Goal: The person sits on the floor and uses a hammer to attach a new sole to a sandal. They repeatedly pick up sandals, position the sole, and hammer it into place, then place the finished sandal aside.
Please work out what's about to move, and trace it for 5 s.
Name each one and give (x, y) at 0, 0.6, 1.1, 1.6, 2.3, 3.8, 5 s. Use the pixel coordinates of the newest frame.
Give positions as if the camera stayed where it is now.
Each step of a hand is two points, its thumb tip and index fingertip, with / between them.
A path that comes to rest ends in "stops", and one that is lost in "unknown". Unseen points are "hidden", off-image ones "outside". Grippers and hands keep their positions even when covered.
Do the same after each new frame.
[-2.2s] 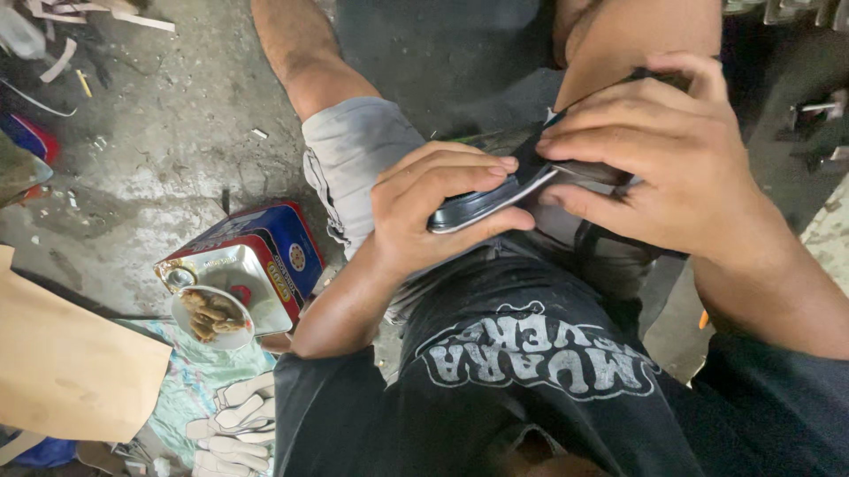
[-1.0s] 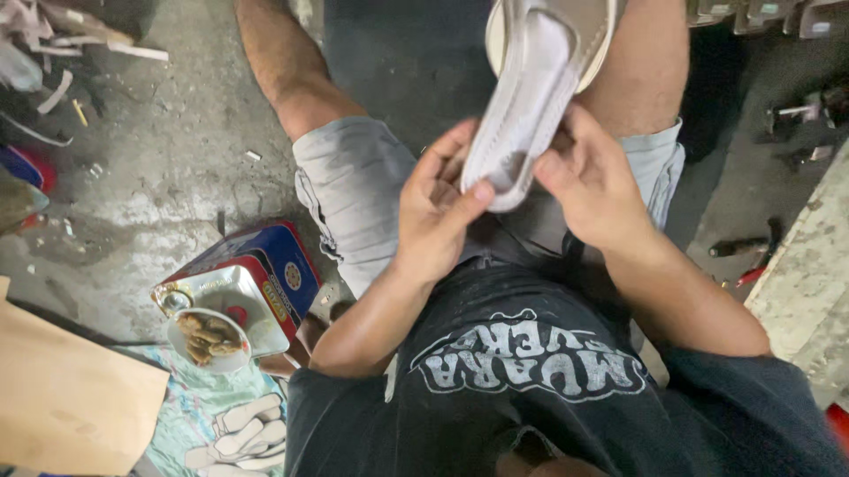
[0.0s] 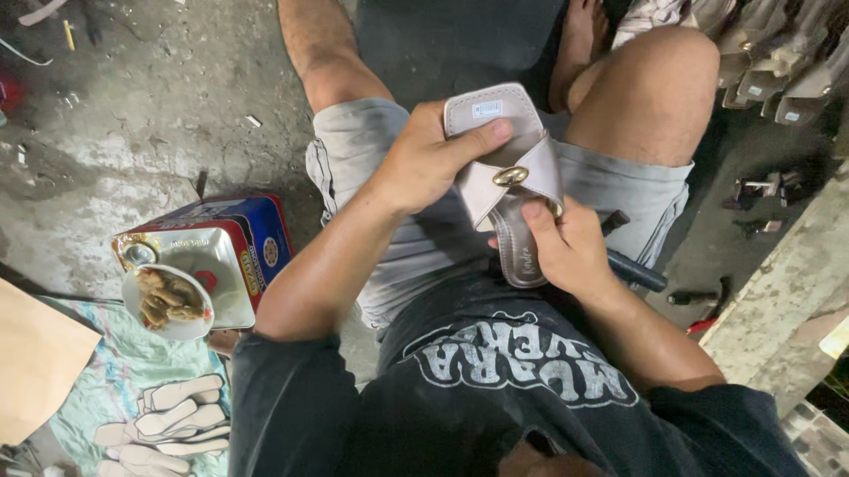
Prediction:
pale pink slide sandal with gold ornament: (507, 183) (485, 193) (497, 196) (492, 202) (493, 194) (508, 204) (502, 241)
black-handled hammer: (629, 266) (596, 225) (620, 275) (575, 256) (586, 210) (623, 238) (603, 260)
left hand: (507, 128)/(520, 117) (498, 204)/(458, 78) (491, 253)/(487, 120) (498, 256)/(488, 132) (498, 220)/(492, 128) (526, 216)/(523, 165) (511, 270)/(537, 217)
right hand: (531, 203)/(510, 201) (570, 262)/(546, 222) (566, 269)/(579, 245) (531, 271)/(528, 255) (525, 213)/(527, 197) (559, 238)/(564, 220) (549, 279)/(547, 264)

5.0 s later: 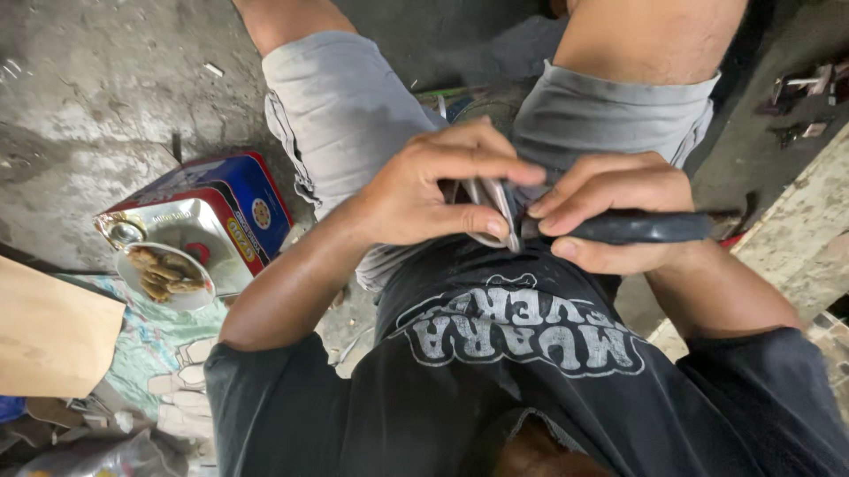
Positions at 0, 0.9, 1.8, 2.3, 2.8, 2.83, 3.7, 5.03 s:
pale pink slide sandal with gold ornament: (497, 205) (475, 174) (493, 173) (475, 134) (496, 156) (497, 158) (501, 173) (615, 132)
black-handled hammer: (621, 227) (600, 243) (590, 220) (600, 235) (602, 247) (602, 246) (612, 190) (616, 226)
left hand: (509, 240)/(539, 174) (509, 275)/(504, 257) (502, 261)/(541, 174) (525, 228)/(530, 136) (507, 241)/(502, 97) (506, 244)/(505, 101) (492, 209)/(479, 96) (551, 90)/(550, 7)
right hand: (554, 247)/(551, 229) (552, 274)/(549, 258) (544, 254)/(537, 242) (532, 219)/(555, 190) (546, 257)/(548, 237) (544, 256)/(546, 236) (541, 212)/(542, 197) (741, 155)/(712, 121)

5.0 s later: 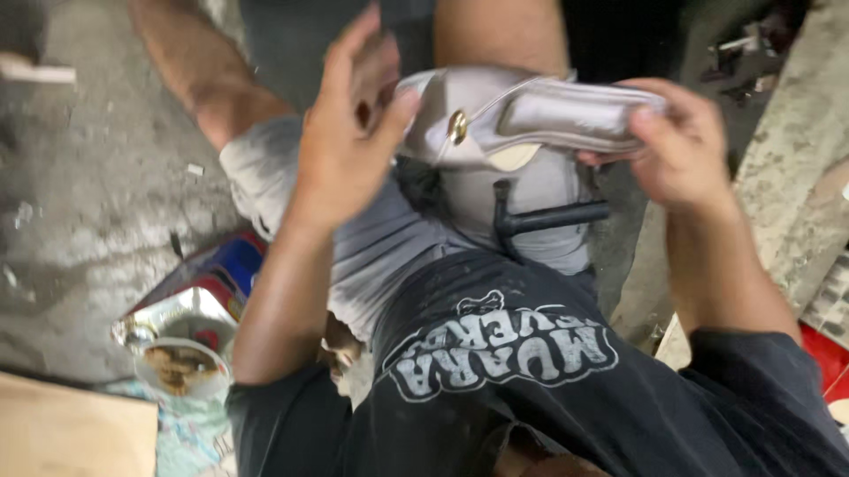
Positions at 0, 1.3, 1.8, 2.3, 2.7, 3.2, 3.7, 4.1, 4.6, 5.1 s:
left hand: (430, 105)/(404, 38) outside outside outside outside outside outside outside outside outside

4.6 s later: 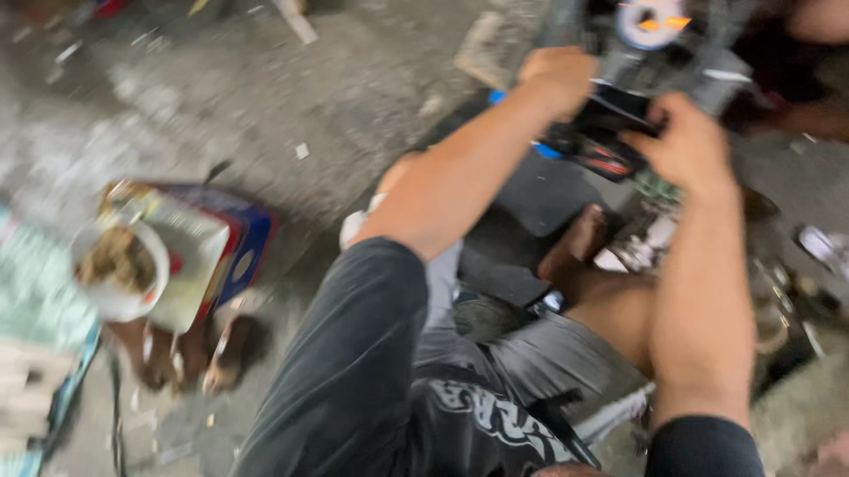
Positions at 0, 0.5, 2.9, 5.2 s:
black rubber sole: (617, 103) (625, 80) (630, 310) (630, 310)
strappy pale pink sandal: hidden hidden outside (722, 73)
left hand: (561, 108)/(569, 91) (594, 48)/(610, 30) (721, 288)/(784, 236) (696, 61)/outside
right hand: (625, 136)/(661, 117) (662, 115)/(683, 96) outside (716, 86)/(749, 59)

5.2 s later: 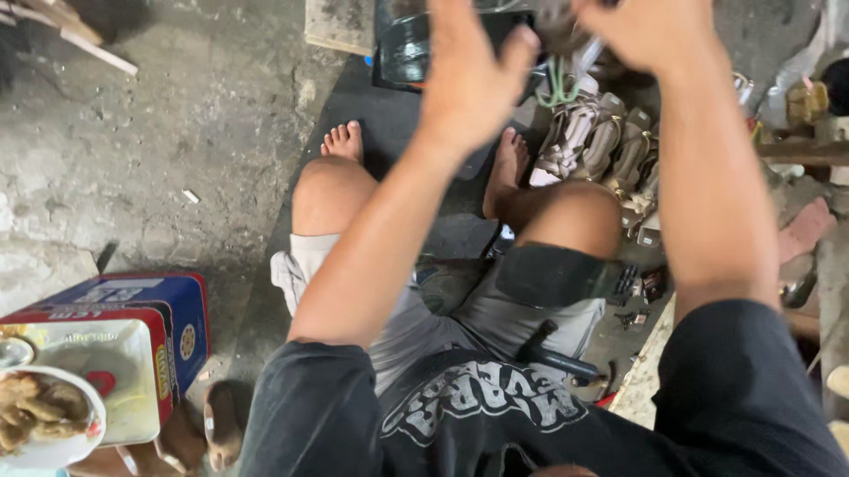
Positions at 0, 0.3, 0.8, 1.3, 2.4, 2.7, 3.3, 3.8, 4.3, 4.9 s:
black rubber sole: (564, 276) (564, 276) (564, 276) (653, 291) (543, 317) (543, 322) (538, 319) (573, 301) (572, 295) (577, 310)
strappy pale pink sandal: (564, 24) (565, 210) (533, 305) (521, 273) (528, 314) (538, 326) (547, 316) (577, 271) (581, 273) (597, 287)
left hand: (533, 33)/outside (547, 133)/(551, 79) (508, 244)/(511, 213) (503, 238)/(494, 207) (518, 276)/(538, 243) (550, 302)/(546, 247) (512, 269)/(508, 237) (497, 353)/(499, 307) (519, 328)/(507, 328) (559, 314)/(555, 290)
right hand: (563, 37)/outside (607, 216)/(581, 201) (579, 322)/(566, 314) (718, 285)/(702, 285) (554, 302)/(559, 276) (552, 310)/(552, 280) (551, 355)/(558, 293) (605, 292)/(621, 279) (598, 277)/(614, 260) (599, 304)/(604, 294)

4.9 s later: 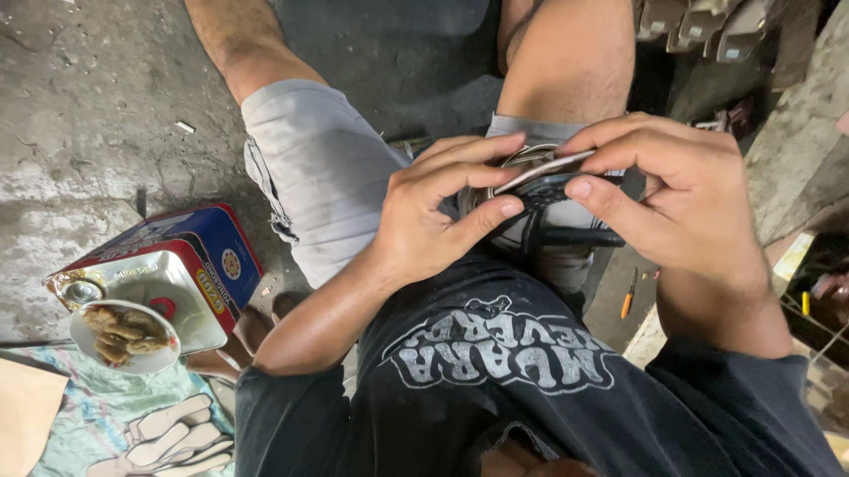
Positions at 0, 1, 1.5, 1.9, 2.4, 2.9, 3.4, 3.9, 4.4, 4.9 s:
black rubber sole: (547, 193) (538, 207) (537, 214) (531, 152) (528, 141) (534, 147) (528, 139) (695, 158) (573, 203) (460, 164)
strappy pale pink sandal: (531, 167) (547, 174) (555, 181) (504, 187) (525, 160) (530, 160) (529, 147) (672, 163) (545, 214) (478, 183)
left hand: (518, 204)/(510, 172) (516, 199)/(519, 171) (552, 198)/(546, 178) (416, 97)/(406, 51) (574, 177)/(591, 148) (569, 173)/(578, 158) (548, 160)/(549, 144) (662, 264)/(711, 205) (535, 305)/(519, 241) (449, 220)/(403, 161)
right hand: (576, 180)/(583, 165) (599, 189)/(605, 174) (581, 189)/(621, 142) (577, 200)/(622, 160) (579, 176)/(610, 144) (603, 184)/(621, 154) (621, 163)/(619, 125) (675, 142)/(688, 117) (632, 185)/(630, 140) (503, 151)/(513, 111)

